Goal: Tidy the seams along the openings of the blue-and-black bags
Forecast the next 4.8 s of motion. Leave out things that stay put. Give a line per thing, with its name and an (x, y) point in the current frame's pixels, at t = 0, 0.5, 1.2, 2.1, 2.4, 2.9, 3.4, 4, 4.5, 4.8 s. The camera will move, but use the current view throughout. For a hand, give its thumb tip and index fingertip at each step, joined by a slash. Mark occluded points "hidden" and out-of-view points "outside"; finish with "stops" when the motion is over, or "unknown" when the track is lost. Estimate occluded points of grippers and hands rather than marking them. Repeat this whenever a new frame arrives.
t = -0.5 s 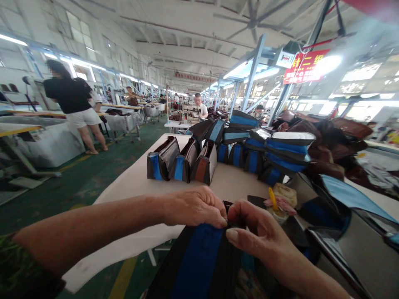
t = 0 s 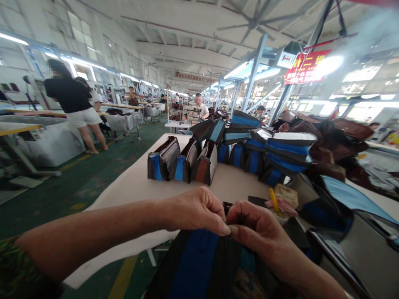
black bag with blue and brown end stripes: (199, 262) (203, 261) (203, 257) (203, 268) (205, 269) (205, 262) (200, 273) (198, 266) stops
left hand: (229, 234)/(219, 234) (224, 229)/(219, 233) (222, 224)/(215, 230) (225, 236)/(217, 242) (225, 237)/(218, 244) (232, 202)/(221, 236) (206, 233)/(209, 236) (222, 237)/(227, 242) (220, 237)/(221, 244) (231, 241)/(228, 246)
right hand: (229, 228)/(230, 230) (233, 228)/(233, 229) (230, 226)/(230, 226) (249, 236)/(235, 237) (231, 231)/(244, 252) (232, 220)/(237, 247) (217, 234)/(235, 247) (246, 237)/(236, 228) (241, 233)/(231, 235) (244, 230)/(237, 236)

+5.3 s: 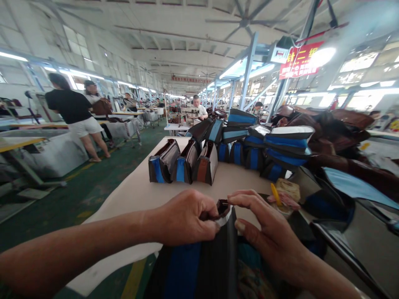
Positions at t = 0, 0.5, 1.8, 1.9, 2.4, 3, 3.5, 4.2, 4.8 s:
black bag with blue and brown end stripes: (196, 262) (190, 262) (193, 269) (192, 268) (193, 271) (191, 272) (189, 265) (188, 271) (192, 277)
left hand: (215, 230)/(209, 234) (205, 224)/(204, 225) (195, 220)/(192, 225) (200, 218)/(194, 224) (196, 220)/(195, 225) (204, 220)/(200, 225) (209, 207)/(196, 226) (213, 227)/(184, 230) (204, 231)/(191, 238)
right hand: (240, 220)/(231, 206) (209, 224)/(210, 224) (207, 236)/(207, 237) (205, 233)/(207, 237) (206, 232)/(209, 233) (206, 234)/(208, 233) (215, 225)/(206, 229) (224, 239)/(208, 232) (216, 217)/(214, 230)

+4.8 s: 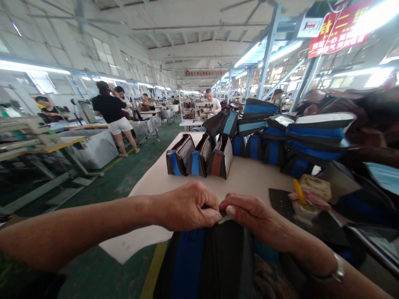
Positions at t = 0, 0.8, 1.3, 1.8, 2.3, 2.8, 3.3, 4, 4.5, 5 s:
black bag with blue and brown end stripes: (206, 259) (207, 252) (206, 236) (201, 226) (229, 239) (230, 245) (213, 250) (218, 254) stops
left hand: (217, 220)/(205, 225) (219, 219)/(205, 223) (219, 237)/(203, 232) (209, 193)/(199, 210) (213, 200)/(228, 220) (203, 174)/(220, 204) (230, 212)/(225, 211) (250, 232)/(239, 228) (245, 233)/(239, 228) (244, 229)/(237, 226)
right hand: (229, 207)/(227, 220) (219, 220)/(233, 231) (226, 228)/(229, 234) (246, 209)/(245, 213) (222, 227)/(218, 222) (251, 187)/(237, 191) (252, 230)/(249, 223) (260, 232)/(246, 222) (248, 230)/(246, 226) (247, 228)/(246, 224)

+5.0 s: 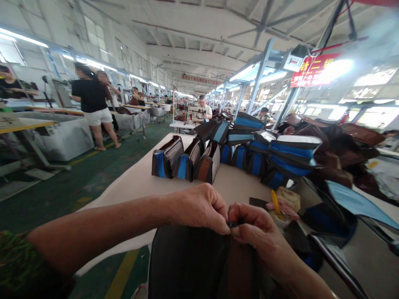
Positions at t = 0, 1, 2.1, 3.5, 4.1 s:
black bag with blue and brown end stripes: (203, 262) (203, 268) (200, 274) (210, 260) (200, 255)
left hand: (229, 235)/(222, 232) (215, 224)/(211, 226) (229, 238)/(206, 234) (201, 219)/(207, 223) (221, 225)/(217, 224)
right hand: (232, 234)/(230, 230) (236, 228)/(230, 233) (239, 242)/(226, 244) (239, 232)/(235, 223) (222, 221)/(227, 214)

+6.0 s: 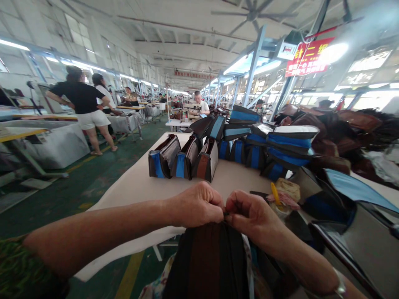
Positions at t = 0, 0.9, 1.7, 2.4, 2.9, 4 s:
black bag with blue and brown end stripes: (209, 261) (212, 270) (224, 266) (232, 266) (234, 277) (237, 277)
left hand: (220, 220)/(216, 226) (230, 231)/(217, 236) (238, 197)/(223, 221) (244, 232)/(212, 227) (238, 241)/(218, 240) (227, 240)/(225, 238)
right hand: (227, 219)/(229, 217) (245, 225)/(236, 230) (242, 220)/(257, 243) (251, 236)/(272, 256) (241, 244)/(265, 256) (238, 239)/(260, 254)

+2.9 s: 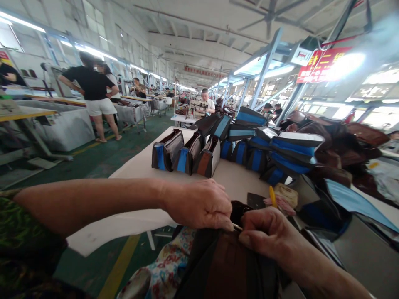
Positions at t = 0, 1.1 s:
left hand: (234, 231)/(215, 228) (224, 229)/(222, 227)

